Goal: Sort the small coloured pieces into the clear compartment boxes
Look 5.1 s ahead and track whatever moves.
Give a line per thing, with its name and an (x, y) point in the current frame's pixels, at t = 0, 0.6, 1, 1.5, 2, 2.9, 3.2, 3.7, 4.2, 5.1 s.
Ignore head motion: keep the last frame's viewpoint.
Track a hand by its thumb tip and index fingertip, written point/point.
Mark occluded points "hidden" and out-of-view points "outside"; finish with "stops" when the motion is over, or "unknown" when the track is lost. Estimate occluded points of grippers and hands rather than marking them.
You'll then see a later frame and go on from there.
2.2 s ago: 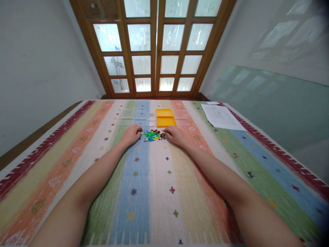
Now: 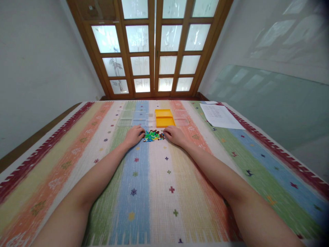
small green piece: hidden hidden hidden (145, 132) (131, 122) (123, 120) stops
left hand: (144, 134)/(145, 134) (142, 133)/(145, 132) (145, 134)/(148, 133) (145, 133)/(147, 133) (133, 123)/(134, 123) (123, 122)/(124, 118) (125, 123)/(127, 120) (139, 130)/(142, 129) (151, 139)/(155, 137) (149, 136)/(154, 133)
right hand: (164, 133)/(164, 134) (165, 133)/(164, 134) (164, 133)/(163, 134) (164, 133)/(163, 134) (164, 133)/(163, 134) (165, 133)/(164, 134) (165, 133)/(163, 134) (158, 137)/(154, 136) (161, 134)/(159, 135) (163, 136)/(160, 136)

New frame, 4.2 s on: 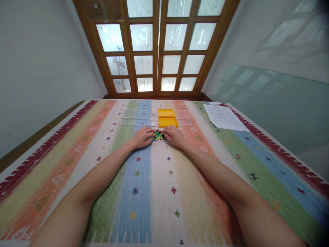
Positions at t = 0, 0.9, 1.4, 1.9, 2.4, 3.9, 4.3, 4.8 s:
small green piece: hidden (153, 133) (146, 124) (127, 121) (127, 122) (130, 121) stops
small blue piece: hidden hidden hidden hidden (166, 131) (185, 120) stops
left hand: (153, 138)/(158, 137) (152, 135)/(156, 133) (142, 126)/(145, 123) (127, 124)/(129, 117) (127, 125)/(130, 119) (146, 134)/(151, 133) stops
right hand: (164, 134)/(162, 135) (165, 136)/(162, 135) (165, 136)/(163, 136) (167, 133)/(165, 134) (168, 134)/(165, 134) (187, 121)/(186, 121) stops

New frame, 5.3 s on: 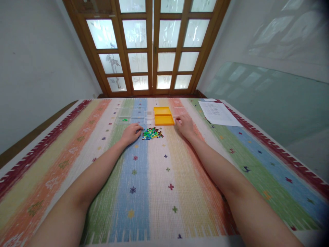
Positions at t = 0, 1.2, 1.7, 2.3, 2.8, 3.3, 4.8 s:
small dark brown piece: hidden hidden (143, 132) (140, 126) (137, 120) stops
left hand: (141, 131)/(144, 131) (141, 134)/(145, 135) (143, 134)/(145, 135) (138, 129)/(141, 129) (134, 125)/(139, 120) (135, 126)/(137, 119) (139, 129)/(142, 126)
right hand: (177, 121)/(175, 121) (162, 131)/(162, 133) (161, 132)/(161, 133) (161, 133)/(161, 134) (161, 133)/(161, 134) (161, 133)/(161, 134) (158, 138)/(157, 138)

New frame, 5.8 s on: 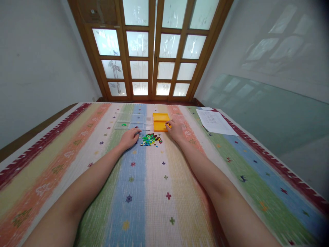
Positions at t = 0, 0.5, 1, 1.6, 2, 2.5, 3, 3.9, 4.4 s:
small green piece: hidden hidden hidden hidden (144, 136) (140, 133) (122, 124) (124, 125) hidden
left hand: (138, 134)/(142, 132) (138, 135)/(143, 134) (141, 137)/(143, 136) (143, 138)/(145, 138) (144, 138)/(145, 138) (140, 134)/(141, 134) (122, 125)/(123, 124) (123, 125)/(124, 125) (127, 127)/(128, 127)
right hand: (167, 124)/(166, 124) (167, 126)/(167, 126) (167, 125)/(167, 125) (167, 126)/(166, 124) (166, 127)/(165, 124) (165, 127)/(164, 125) (164, 128)/(163, 126) (160, 135)/(158, 135) (150, 145)/(149, 145)

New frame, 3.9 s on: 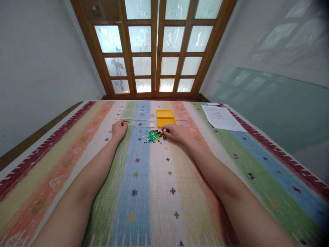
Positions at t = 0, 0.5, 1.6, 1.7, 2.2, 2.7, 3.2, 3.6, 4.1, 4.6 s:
small blue piece: hidden hidden (151, 137) (152, 137) (177, 118) (182, 120) hidden hidden hidden hidden
small green piece: hidden hidden hidden hidden hidden hidden (148, 136) (148, 135) (136, 125) (128, 121)
left hand: (127, 123)/(128, 123) (130, 125)/(131, 124) (140, 130)/(140, 130) (140, 131)/(141, 131) (140, 131)/(141, 131) (141, 131)/(142, 132) (149, 138)/(150, 136) (149, 137)/(149, 136) (137, 127)/(138, 126) (127, 122)/(127, 120)
right hand: (164, 132)/(162, 132) (154, 143)/(153, 142) (153, 142)/(151, 142) (153, 141)/(152, 142) (178, 119)/(177, 119) (183, 120)/(183, 121) (180, 121)/(179, 122) (172, 122)/(171, 123) (163, 128)/(162, 130) (160, 130)/(160, 131)

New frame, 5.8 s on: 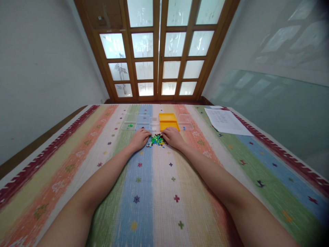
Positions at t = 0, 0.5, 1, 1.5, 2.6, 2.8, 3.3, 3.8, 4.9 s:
small dark brown piece: (151, 134) (148, 134) (147, 135) (143, 129) (141, 127) hidden hidden hidden hidden
small blue piece: hidden hidden hidden hidden (163, 146) (163, 146) (163, 146) (163, 146) (166, 134)
left hand: (149, 137)/(153, 136) (147, 137)/(149, 136) (146, 136)/(148, 136) (143, 134)/(144, 136) (140, 129)/(139, 123) (140, 128)/(137, 121) (141, 129)/(140, 123) (143, 134)/(146, 127) (144, 135)/(147, 130)
right hand: (162, 135)/(162, 136) (163, 135)/(162, 136) (162, 135)/(162, 136) (162, 135)/(162, 136) (162, 135)/(162, 137) (162, 136)/(162, 137) (162, 136)/(162, 137) (166, 148)/(167, 148) (169, 136)/(167, 136)

